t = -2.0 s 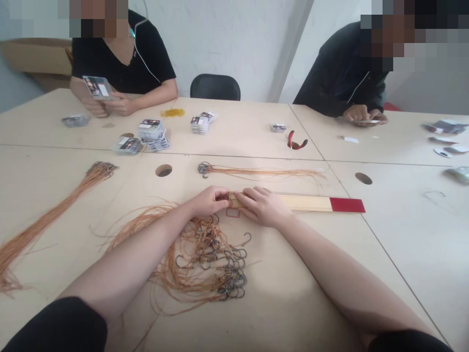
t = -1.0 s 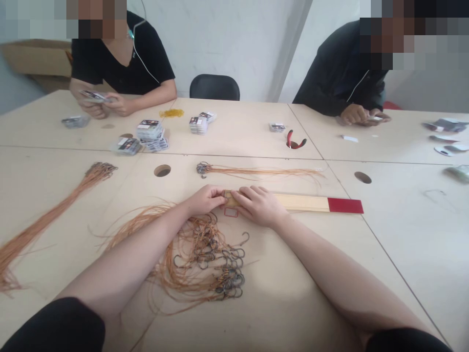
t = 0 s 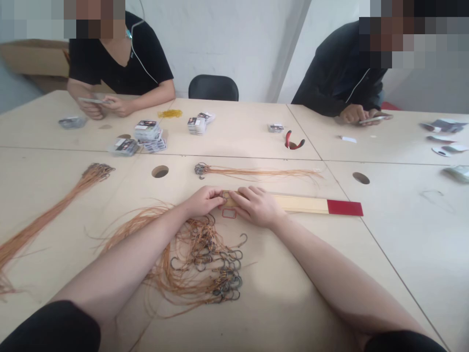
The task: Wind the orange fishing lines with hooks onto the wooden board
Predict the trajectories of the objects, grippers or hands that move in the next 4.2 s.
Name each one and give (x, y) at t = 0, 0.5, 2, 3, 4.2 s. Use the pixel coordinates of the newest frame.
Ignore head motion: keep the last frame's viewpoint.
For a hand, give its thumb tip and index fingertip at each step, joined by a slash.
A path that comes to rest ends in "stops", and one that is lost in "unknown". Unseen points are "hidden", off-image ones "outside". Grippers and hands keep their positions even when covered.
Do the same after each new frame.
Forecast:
wooden board with red end: (292, 203) (293, 205) (291, 207) (291, 210) (280, 208)
orange fishing line with hook: (288, 201) (289, 203) (286, 205) (277, 204) (279, 204)
left hand: (225, 201)/(226, 205) (225, 201)/(227, 205) (225, 201)/(219, 209) (214, 181)/(218, 185) (226, 196)/(227, 183)
right hand: (235, 207)/(230, 194) (235, 208)/(230, 194) (233, 212)/(229, 197) (230, 216)/(227, 203) (240, 204)/(229, 192)

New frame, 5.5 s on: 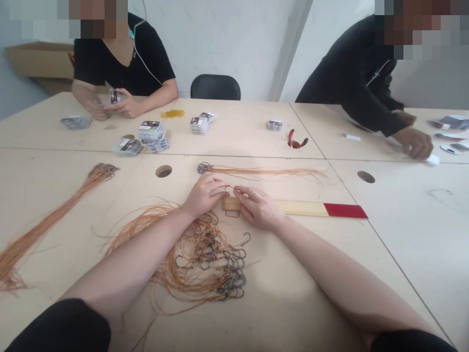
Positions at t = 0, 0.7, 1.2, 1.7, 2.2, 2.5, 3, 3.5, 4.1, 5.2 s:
orange fishing line with hook: (282, 203) (266, 203) (274, 177) (270, 173) (268, 174) hidden hidden hidden hidden hidden
left hand: (228, 193)/(232, 186) (224, 188)/(225, 181) (216, 179)/(217, 173) (209, 176)/(207, 173) (207, 180)/(208, 178) (210, 182)/(209, 179) (210, 181)/(208, 175) (212, 182)/(210, 176) (210, 184)/(206, 179) (215, 185)/(216, 183)
right hand: (243, 206)/(232, 191) (271, 215)/(261, 205) (321, 198)/(305, 182) (332, 183)/(332, 184) (307, 196)/(303, 196) (303, 194)/(300, 192) (301, 191)/(301, 182) (289, 197)/(284, 185) (276, 217)/(268, 202) (245, 242)/(251, 238)

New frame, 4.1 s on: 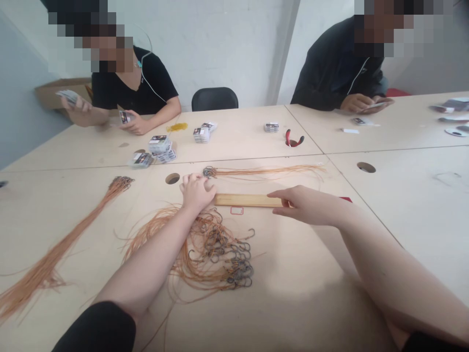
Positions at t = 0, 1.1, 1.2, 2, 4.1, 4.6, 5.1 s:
wooden board with red end: (277, 201) (277, 201) (277, 201) (284, 203) (307, 198) (306, 194) (317, 198)
orange fishing line with hook: (248, 237) (246, 237) (246, 237) (245, 231) hidden hidden (351, 164)
left hand: (214, 186)/(211, 182) (220, 187)/(220, 184) (222, 188)/(223, 187) (226, 209)/(233, 197) (232, 200)/(229, 184) (232, 199)/(230, 185) (237, 204)/(235, 190)
right hand: (275, 209)/(269, 197) (250, 235)/(255, 231) (250, 233)/(255, 230) (263, 239)/(269, 235) unknown

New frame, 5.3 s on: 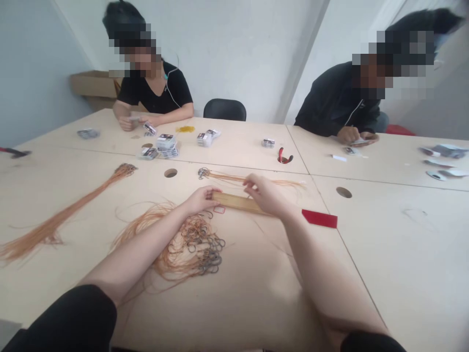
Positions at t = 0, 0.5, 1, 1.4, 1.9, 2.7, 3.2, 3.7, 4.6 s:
wooden board with red end: (282, 211) (270, 210) (267, 207) stops
orange fishing line with hook: (287, 240) (281, 235) (285, 238) (280, 244) (283, 243) (279, 241) stops
left hand: (221, 204)/(222, 192) (220, 210)/(223, 188) (218, 203)/(220, 186) (219, 199)/(221, 186) (218, 198)/(221, 187) (215, 196)/(218, 189) (211, 199)/(216, 187) (214, 200)/(219, 188) (214, 198)/(219, 187)
right hand: (247, 188)/(244, 187) (215, 195)/(213, 191) (222, 195)/(220, 197) (218, 210)/(211, 202) (220, 212)/(213, 206) (226, 208)/(221, 200) (219, 208)/(215, 199) (218, 210)/(213, 197) (224, 212)/(212, 200)

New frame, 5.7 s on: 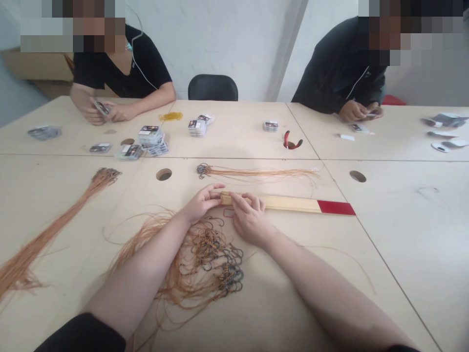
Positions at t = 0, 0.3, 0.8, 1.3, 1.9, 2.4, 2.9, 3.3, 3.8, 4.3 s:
orange fishing line with hook: (306, 245) (306, 244) (309, 248) (289, 197) (288, 201) (284, 201) (290, 204) stops
left hand: (223, 202)/(226, 187) (221, 194)/(225, 187) (223, 198)/(226, 188) (223, 195)/(225, 187) (224, 195)/(225, 188) (223, 195)/(225, 191) (223, 200)/(228, 191) (226, 204)/(231, 192) stops
right hand: (238, 215)/(228, 199) (237, 216)/(227, 203) (244, 219)/(236, 208) (353, 193)/(348, 193) (361, 201)/(364, 207) (303, 188)/(309, 162) (240, 208)/(229, 195) (241, 207)/(228, 195) (238, 208)/(227, 194) (237, 209)/(228, 194)

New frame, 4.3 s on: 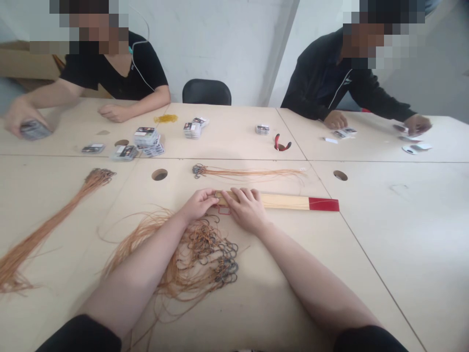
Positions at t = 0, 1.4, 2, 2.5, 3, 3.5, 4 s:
right hand: (232, 206)/(223, 192) (231, 206)/(224, 192) (224, 192)/(224, 194) (227, 191)/(230, 202) (228, 192)/(230, 201) (228, 197)/(226, 194) (228, 200)/(224, 193)

